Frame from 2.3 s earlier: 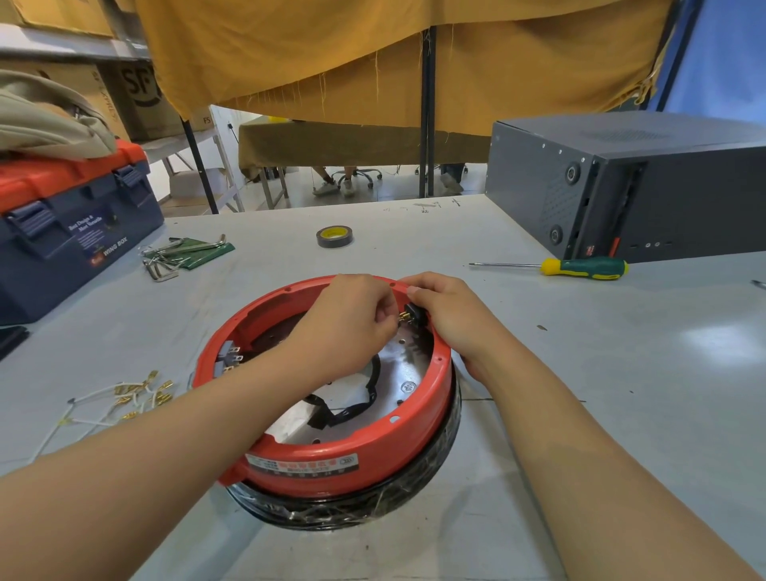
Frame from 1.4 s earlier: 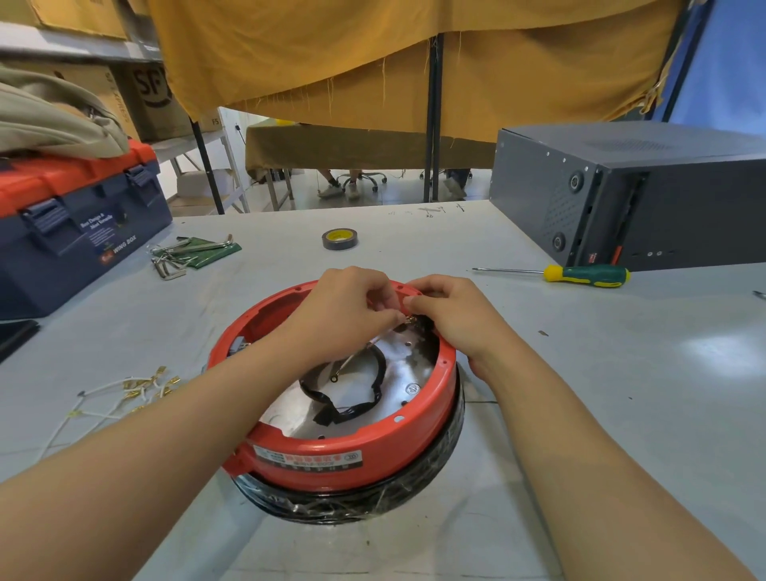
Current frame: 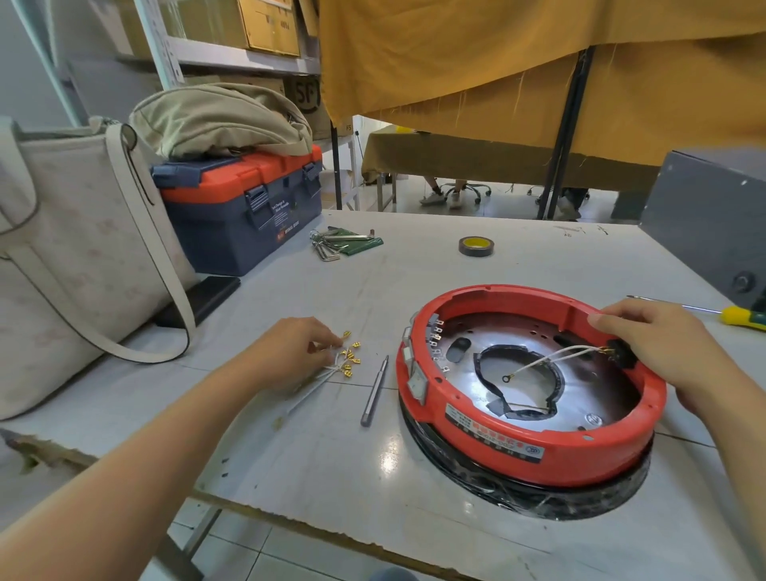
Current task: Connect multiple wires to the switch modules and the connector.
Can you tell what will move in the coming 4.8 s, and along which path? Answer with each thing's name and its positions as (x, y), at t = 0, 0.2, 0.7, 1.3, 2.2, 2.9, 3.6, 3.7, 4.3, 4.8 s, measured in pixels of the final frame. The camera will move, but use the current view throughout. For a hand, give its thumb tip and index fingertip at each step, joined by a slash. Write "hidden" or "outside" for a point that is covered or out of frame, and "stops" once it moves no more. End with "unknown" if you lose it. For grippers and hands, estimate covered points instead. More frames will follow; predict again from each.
branched white wire with brass terminals: (332, 363) (334, 359) (329, 352) (315, 336) (322, 304) (361, 270) (482, 297) (486, 292) (539, 291) (542, 312)
left hand: (336, 350)/(344, 339) (333, 346)/(338, 337) (331, 327)/(342, 326) (324, 302)/(333, 299) (321, 282)/(337, 272) (352, 217)/(368, 206) (440, 241)/(447, 231) (438, 244)/(446, 233) (476, 273)/(483, 261) (501, 306)/(497, 290)
right hand: (584, 316)/(584, 324) (584, 316)/(583, 324) (583, 317)/(582, 326) (585, 315)/(585, 324) (584, 316)/(583, 313) (569, 288)/(557, 285) (538, 342)/(539, 305) (544, 330)/(545, 303) (596, 278)/(579, 279) (583, 287)/(584, 291)

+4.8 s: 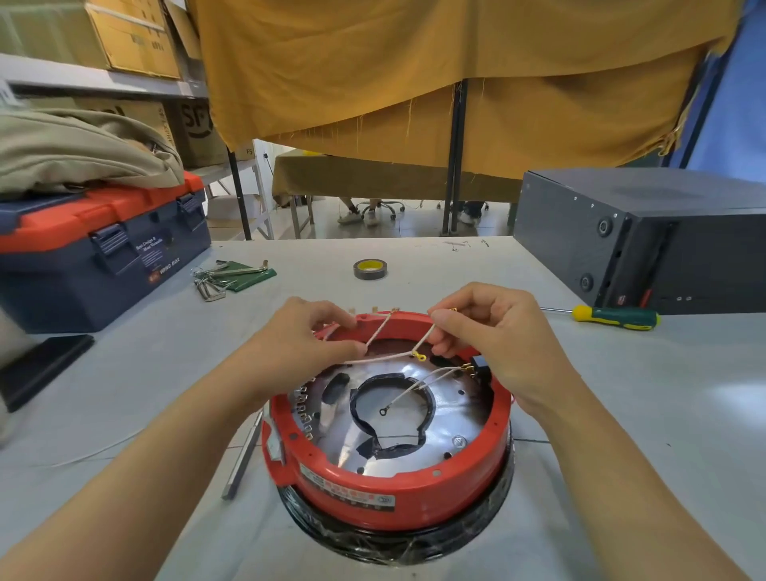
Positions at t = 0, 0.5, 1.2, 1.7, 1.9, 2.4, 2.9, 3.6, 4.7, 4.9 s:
branched white wire with brass terminals: (377, 352) (373, 400) (384, 409) (390, 403) (397, 414) (397, 416) (397, 418) (401, 417) (396, 435) (385, 429)
left hand: (366, 340)/(363, 323) (435, 346)/(436, 331) (444, 354)/(445, 361) (453, 371)/(457, 380) (451, 367)/(457, 377) (459, 365)/(457, 374) (461, 364)/(458, 373) (467, 369)/(463, 376) (404, 347)/(406, 354) (355, 357)/(353, 358)
right hand: (433, 314)/(431, 319) (423, 332)/(424, 340) (450, 313)/(448, 304) (455, 317)/(443, 342) (456, 318)/(453, 344) (456, 318)/(452, 344) (462, 314)/(457, 341) (463, 308)/(454, 344) (458, 336)/(438, 309) (462, 335)/(437, 308)

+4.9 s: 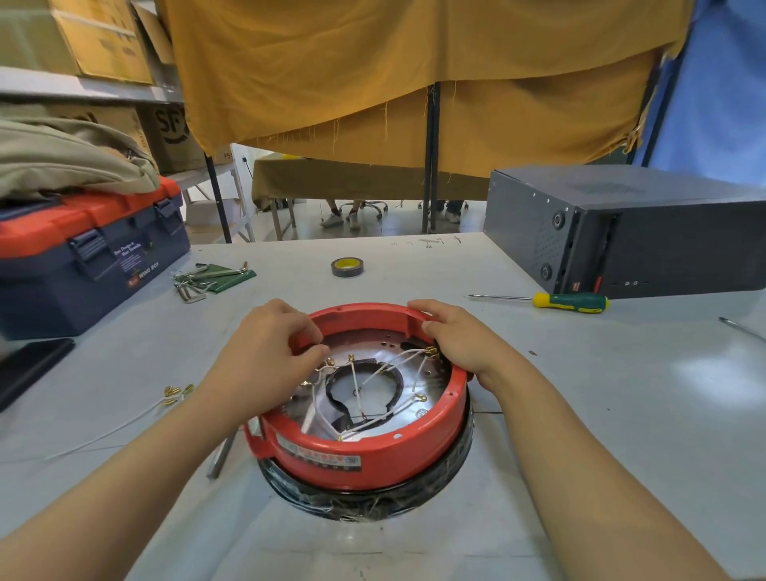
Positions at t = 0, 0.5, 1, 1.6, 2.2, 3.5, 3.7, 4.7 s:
round red cooker housing: (361, 403) (389, 404) (382, 424) (394, 419) (396, 408) (355, 425) stops
branched white wire with brass terminals: (356, 405) (356, 405) (356, 405) (360, 379) (361, 365) (376, 385) stops
left hand: (327, 343)/(325, 344) (309, 359)/(318, 339) (318, 348)/(352, 316) (358, 337)/(387, 311) (362, 346)/(363, 342) (384, 348)/(389, 356) (384, 356)/(389, 362) (390, 358)/(391, 366)
right hand: (428, 320)/(405, 298) (454, 327)/(458, 321) (404, 340)/(397, 331) (394, 355)/(390, 358) (379, 332)/(371, 324) (404, 349)/(422, 323) (392, 314)/(399, 322) (387, 321)/(385, 324)

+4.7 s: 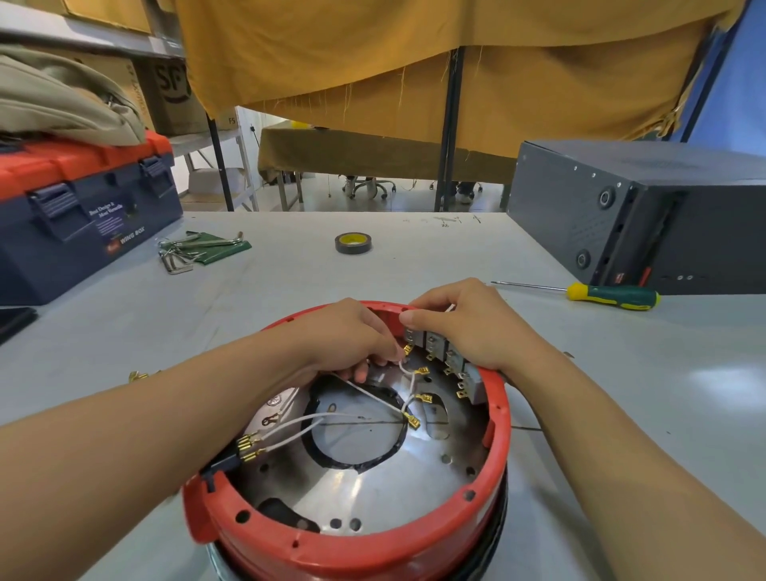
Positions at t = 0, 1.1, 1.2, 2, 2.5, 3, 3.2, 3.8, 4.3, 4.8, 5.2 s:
branched white wire with brass terminals: (385, 398) (393, 399) (396, 399) (395, 393) (395, 392) (394, 391) (394, 390) (400, 390) (398, 393) (404, 394) (411, 392)
left hand: (400, 354)/(400, 364) (399, 351)/(402, 358) (401, 350)/(400, 357) (404, 345)/(400, 347) (408, 346)/(395, 347) (404, 346)/(396, 347) (399, 347)/(404, 346) (427, 354)/(426, 364) (423, 364)/(419, 370) (427, 357)/(416, 368) (428, 353)/(417, 368)
right hand: (398, 310)/(396, 313) (399, 311)/(408, 316) (398, 312)/(409, 318) (400, 312)/(408, 319) (399, 313)/(409, 319) (404, 314)/(409, 318) (411, 321)/(410, 314) (415, 311)/(422, 303) (414, 314)/(422, 315) stops

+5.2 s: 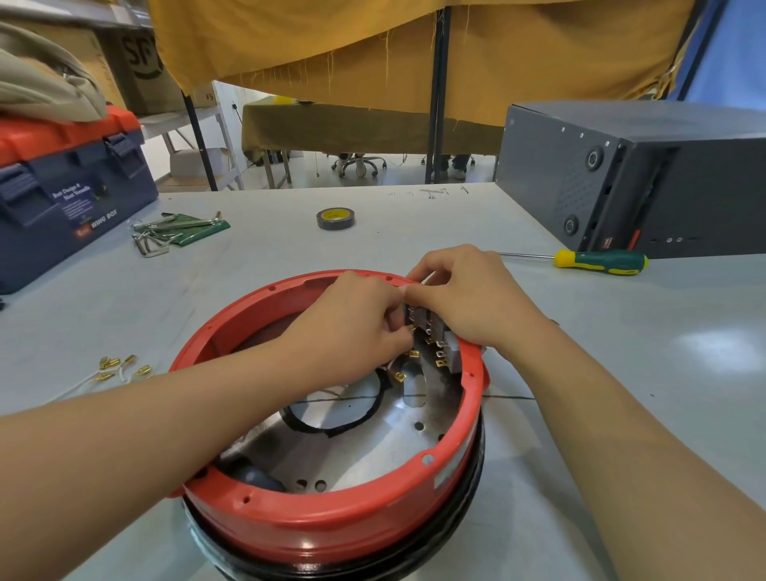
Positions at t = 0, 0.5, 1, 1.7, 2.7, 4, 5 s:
left hand: (406, 325)/(395, 340) (403, 328)/(393, 338) (404, 328)/(392, 337) (408, 325)/(398, 335) (395, 324)/(406, 336) (406, 327)/(405, 335) (409, 337)/(422, 340)

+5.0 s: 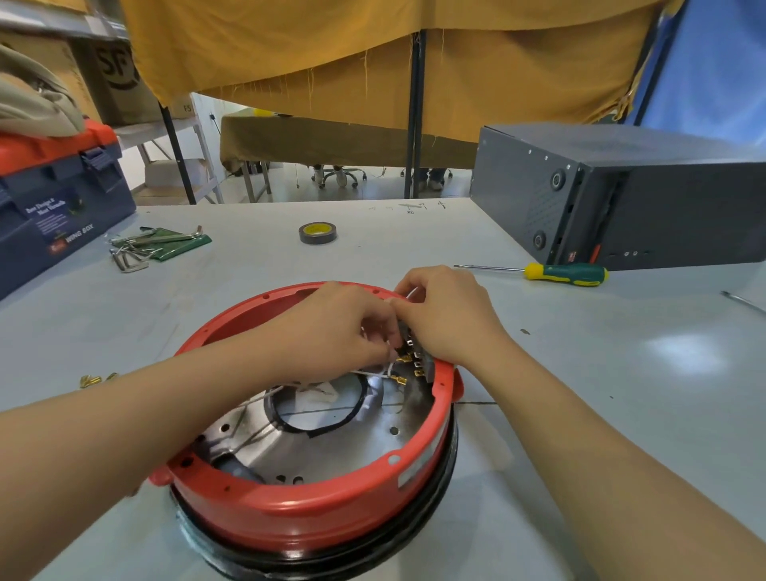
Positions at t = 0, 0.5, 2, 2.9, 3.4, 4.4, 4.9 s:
branched white wire with brass terminals: (381, 370) (387, 372) (393, 370) (391, 371) (393, 371) (399, 375) (404, 371)
left hand: (390, 349)/(402, 352) (400, 355)/(406, 360) (405, 349)/(399, 361) (395, 343)/(399, 354) (398, 343)/(398, 354) (417, 375)/(414, 376) (409, 367)/(406, 374)
right hand: (382, 293)/(389, 295) (390, 302)/(396, 303) (394, 301)/(393, 304) (391, 294)/(393, 301) (392, 294)/(392, 299) (390, 307)/(400, 308) (399, 308)/(399, 308)

